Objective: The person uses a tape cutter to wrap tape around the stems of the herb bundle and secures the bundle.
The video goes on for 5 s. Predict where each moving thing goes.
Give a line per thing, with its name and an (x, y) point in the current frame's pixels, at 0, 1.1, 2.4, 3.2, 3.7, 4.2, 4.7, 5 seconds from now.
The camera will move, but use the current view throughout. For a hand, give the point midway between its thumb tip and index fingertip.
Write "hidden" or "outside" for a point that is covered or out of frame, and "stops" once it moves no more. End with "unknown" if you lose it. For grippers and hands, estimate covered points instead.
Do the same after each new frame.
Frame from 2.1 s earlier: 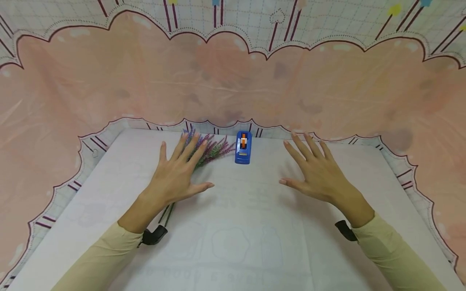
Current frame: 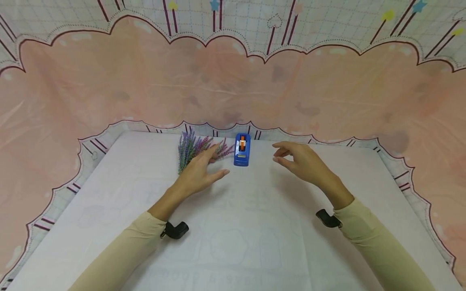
left hand: (220, 157) (230, 154) (228, 154) (231, 145) (235, 141) stops
right hand: (268, 154) (251, 149) (234, 145) (235, 141) (236, 138) stops

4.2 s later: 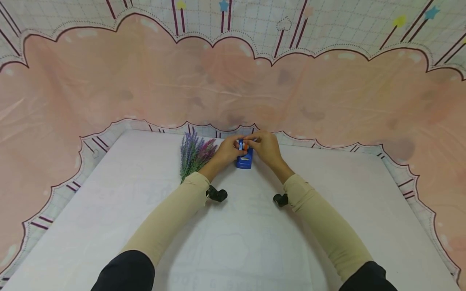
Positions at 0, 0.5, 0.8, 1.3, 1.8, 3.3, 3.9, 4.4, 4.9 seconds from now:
right hand: (240, 141) (242, 138) (243, 142) (242, 139) (242, 143) (243, 156) (242, 160) stops

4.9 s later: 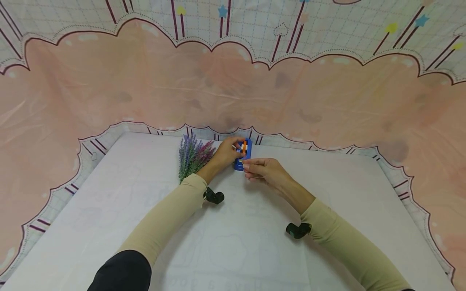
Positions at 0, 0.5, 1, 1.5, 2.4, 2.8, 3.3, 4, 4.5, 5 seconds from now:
left hand: (240, 147) (240, 147) (241, 146) (241, 147) (238, 147) (235, 147) (226, 150) (196, 161) (177, 171) (175, 179)
right hand: (240, 165) (240, 168) (239, 173) (237, 180) (235, 192) (235, 193) stops

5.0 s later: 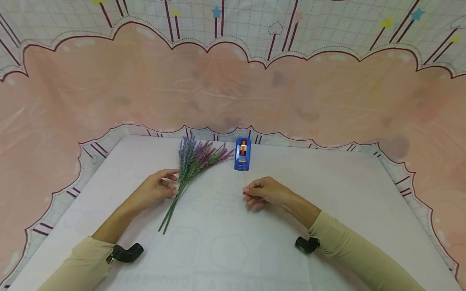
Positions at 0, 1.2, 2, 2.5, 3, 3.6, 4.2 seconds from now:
purple lavender bundle with green stems: (193, 166) (196, 166) (201, 155) (230, 148) (263, 161) (273, 169) (275, 169)
left hand: (174, 180) (176, 187) (182, 186) (207, 175) (231, 176) (238, 182) (239, 184)

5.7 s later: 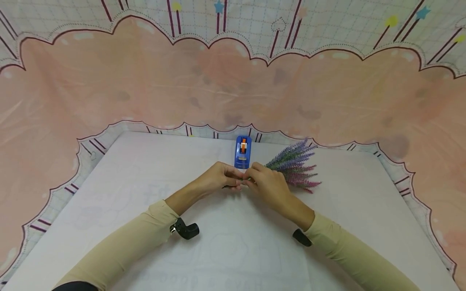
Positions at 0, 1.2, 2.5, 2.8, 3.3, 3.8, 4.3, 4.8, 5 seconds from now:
purple lavender bundle with green stems: (280, 170) (285, 174) (289, 177) (288, 177) (289, 175) stops

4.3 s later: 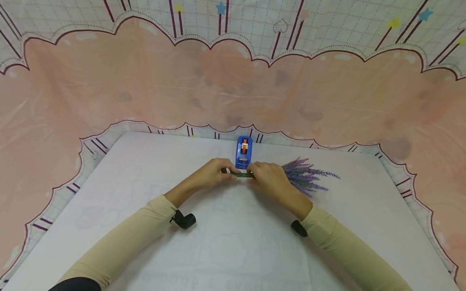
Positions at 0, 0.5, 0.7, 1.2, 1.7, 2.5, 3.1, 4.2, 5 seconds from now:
right hand: (244, 175) (245, 177) (245, 176) (244, 173) (244, 172) (245, 171) (243, 169) (243, 166) (243, 165)

